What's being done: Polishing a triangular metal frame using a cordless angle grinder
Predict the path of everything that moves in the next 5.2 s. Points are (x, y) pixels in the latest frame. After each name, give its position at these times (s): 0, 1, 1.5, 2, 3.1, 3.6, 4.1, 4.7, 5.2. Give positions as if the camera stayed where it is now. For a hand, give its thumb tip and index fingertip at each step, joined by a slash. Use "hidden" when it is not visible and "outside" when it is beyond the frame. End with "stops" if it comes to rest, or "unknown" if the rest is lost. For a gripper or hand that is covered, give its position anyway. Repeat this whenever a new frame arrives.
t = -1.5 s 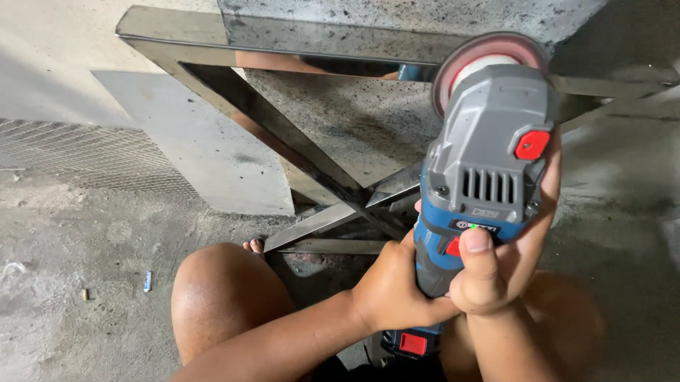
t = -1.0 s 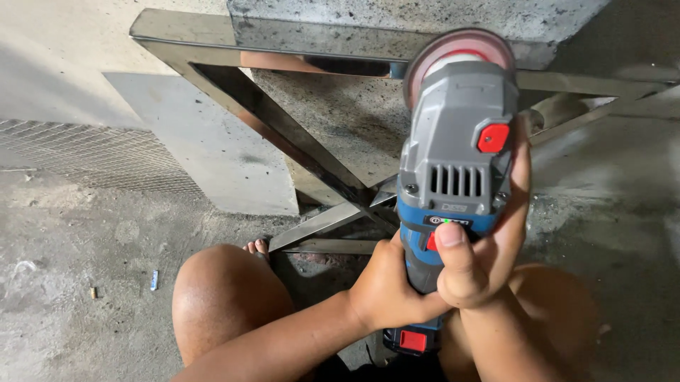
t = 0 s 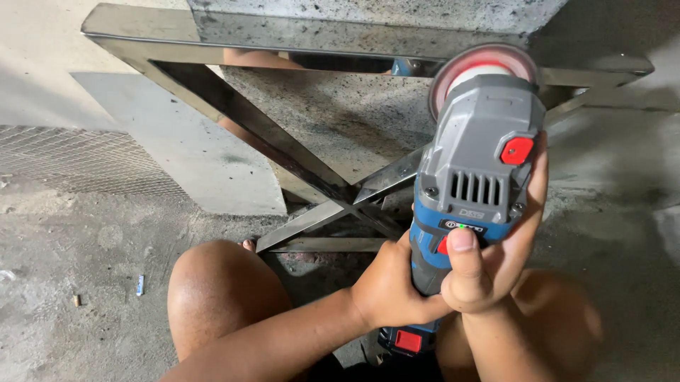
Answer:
blue and gray cordless angle grinder: (472, 189) (454, 184) (454, 183) (404, 180) (463, 184) (399, 180) (421, 182) (387, 176) (432, 174)
left hand: (454, 294)/(449, 237) (453, 282)/(441, 231) (453, 279)/(443, 232) (433, 271)/(428, 233) (454, 278)/(442, 228) (427, 269)/(424, 234) (421, 278)/(415, 235) (419, 263)/(416, 229) (420, 275)/(414, 227)
right hand: (460, 237)/(530, 140) (451, 230)/(509, 118) (448, 231)/(515, 124) (406, 229)/(456, 120) (456, 230)/(526, 130) (398, 228)/(447, 114) (411, 230)/(469, 126) (388, 225)/(428, 112) (419, 221)/(484, 122)

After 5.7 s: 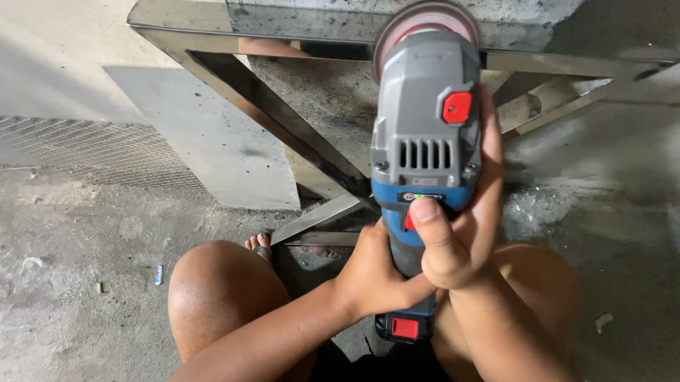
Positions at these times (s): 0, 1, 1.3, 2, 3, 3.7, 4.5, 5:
blue and gray cordless angle grinder: (424, 157) (427, 146) (478, 149) (449, 155) (468, 158) (490, 160) (438, 157) (426, 153)
left hand: (438, 269)/(431, 229) (435, 279)/(423, 222) (430, 278)/(424, 212) (444, 260)/(433, 215) (454, 257)/(445, 218) (461, 267)/(458, 220) (435, 253)/(429, 215) (434, 245)/(427, 212)
right hand: (422, 205)/(477, 96) (426, 193)/(464, 84) (464, 198)/(522, 107) (442, 191)/(502, 88) (464, 192)/(523, 85) (487, 194)/(554, 103) (429, 189)/(506, 96) (421, 182)/(486, 91)

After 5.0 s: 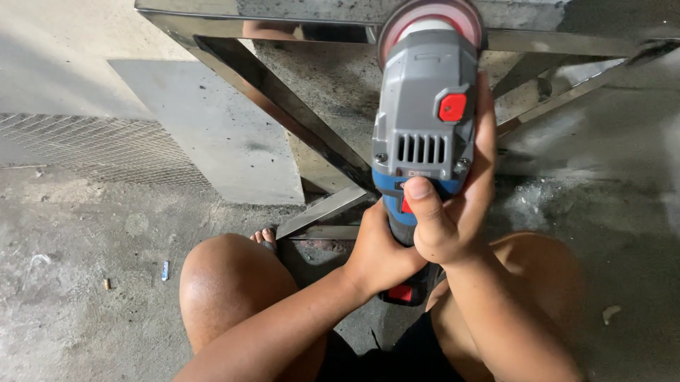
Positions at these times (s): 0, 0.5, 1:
blue and gray cordless angle grinder: (422, 149) (517, 156) (445, 151)
left hand: (433, 242)/(425, 209) (462, 251)/(459, 209) (438, 246)/(429, 208)
right hand: (415, 178)/(480, 82) (507, 191)/(585, 107) (440, 184)/(514, 82)

